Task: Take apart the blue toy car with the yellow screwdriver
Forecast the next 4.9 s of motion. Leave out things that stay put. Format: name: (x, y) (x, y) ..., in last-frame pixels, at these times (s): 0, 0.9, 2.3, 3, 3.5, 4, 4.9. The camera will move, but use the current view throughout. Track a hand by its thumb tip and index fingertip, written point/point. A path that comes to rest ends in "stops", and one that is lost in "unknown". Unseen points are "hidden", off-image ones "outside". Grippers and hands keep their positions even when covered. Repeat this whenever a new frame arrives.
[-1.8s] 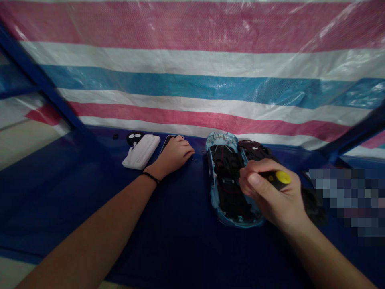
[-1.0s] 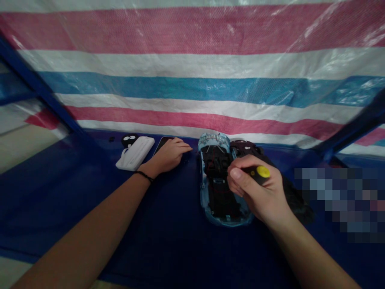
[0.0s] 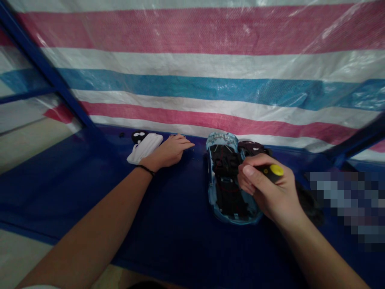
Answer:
yellow and black screwdriver: (266, 170) (264, 174) (256, 166) (293, 179) (295, 180) (296, 175) (279, 167)
left hand: (183, 149)/(194, 147) (189, 152)/(188, 155) (219, 189)/(225, 150) (218, 192)/(225, 147) (217, 187)/(222, 147) (217, 184)/(225, 149) (219, 184)/(225, 149)
right hand: (243, 166)/(243, 173) (239, 170)/(239, 175) (235, 174)/(243, 172) (283, 171)/(300, 171) (287, 173)/(299, 173) (287, 167)/(297, 166) (261, 164)/(276, 159)

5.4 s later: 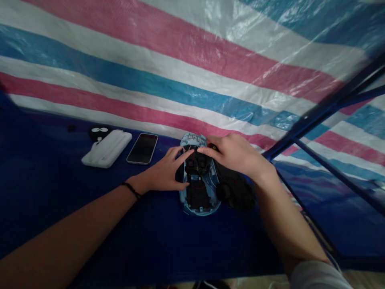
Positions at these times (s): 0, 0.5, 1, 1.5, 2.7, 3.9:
left hand: (188, 183)/(195, 150) (187, 182)/(194, 150) (188, 183)/(196, 150) (187, 183)/(198, 154) (187, 184)/(191, 155) (186, 183)/(189, 158)
right hand: (202, 146)/(209, 151) (210, 148)/(206, 151) (211, 152)/(206, 152) (215, 152)/(207, 152) stops

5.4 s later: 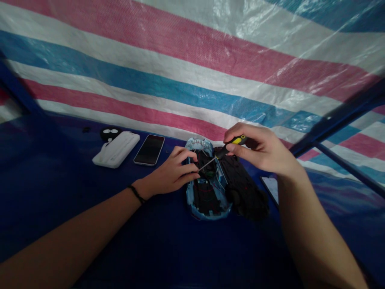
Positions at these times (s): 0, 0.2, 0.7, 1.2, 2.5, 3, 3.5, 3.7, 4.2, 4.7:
yellow and black screwdriver: (224, 150) (230, 142) (233, 149) (232, 151) stops
left hand: (198, 175)/(197, 175) (182, 151)/(183, 155) (176, 161)/(169, 163) (174, 154)/(171, 157) (168, 164)/(175, 170) (168, 164)/(174, 172) (168, 164)/(175, 171) (169, 163)/(177, 169) (176, 164)/(182, 170) (178, 170)/(182, 174)
right hand: (226, 146)/(226, 146) (235, 137)/(237, 138) (229, 150)/(225, 144) (228, 154)/(223, 148) (228, 157)/(220, 151) stops

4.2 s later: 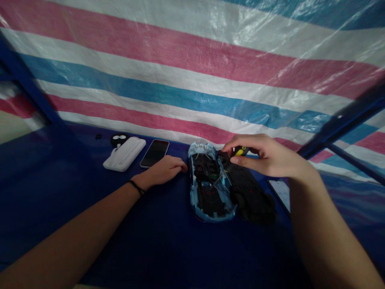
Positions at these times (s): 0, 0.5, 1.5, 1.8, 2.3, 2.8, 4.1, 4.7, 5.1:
yellow and black screwdriver: (233, 155) (232, 156) (233, 153) (240, 138) (228, 134) stops
left hand: (180, 167)/(186, 173) (182, 173)/(186, 177) (178, 177)/(177, 178) (188, 164)/(182, 163) (198, 195)/(190, 167) (196, 191)/(192, 170) (197, 193)/(193, 172) stops
right hand: (229, 159)/(223, 155) (228, 160)/(220, 156) (230, 156)/(224, 153) (238, 136)/(238, 135) (227, 131)/(228, 131) (229, 132)/(229, 131) (228, 132)/(226, 132) (228, 128)/(224, 128) (229, 130)/(223, 125)

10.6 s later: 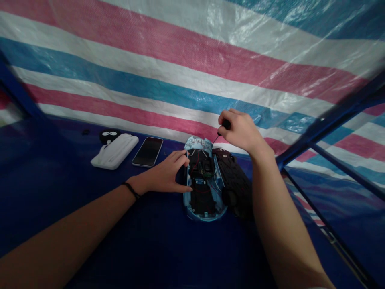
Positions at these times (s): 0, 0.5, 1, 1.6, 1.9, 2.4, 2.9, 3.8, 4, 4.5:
yellow and black screwdriver: (221, 131) (221, 132) (215, 135) (220, 132) (228, 128) (231, 128) (231, 128) (234, 126) (233, 127) (231, 128)
left hand: (191, 191)/(187, 171) (191, 192)/(187, 169) (192, 168)/(190, 163) (171, 162)/(166, 167) (170, 167)/(168, 170) (169, 170)/(167, 173) (166, 167)/(168, 170) (177, 169)/(176, 173) (179, 168)/(178, 171) (169, 158)/(167, 159)
right hand: (222, 128)/(218, 126) (220, 130)/(218, 129) (216, 132)/(216, 129) (222, 130)/(222, 126) (228, 127)/(229, 124) (231, 126)/(231, 124) (232, 128)/(231, 124) (233, 127)/(234, 123) (230, 127)/(234, 123) (231, 127)/(230, 123)

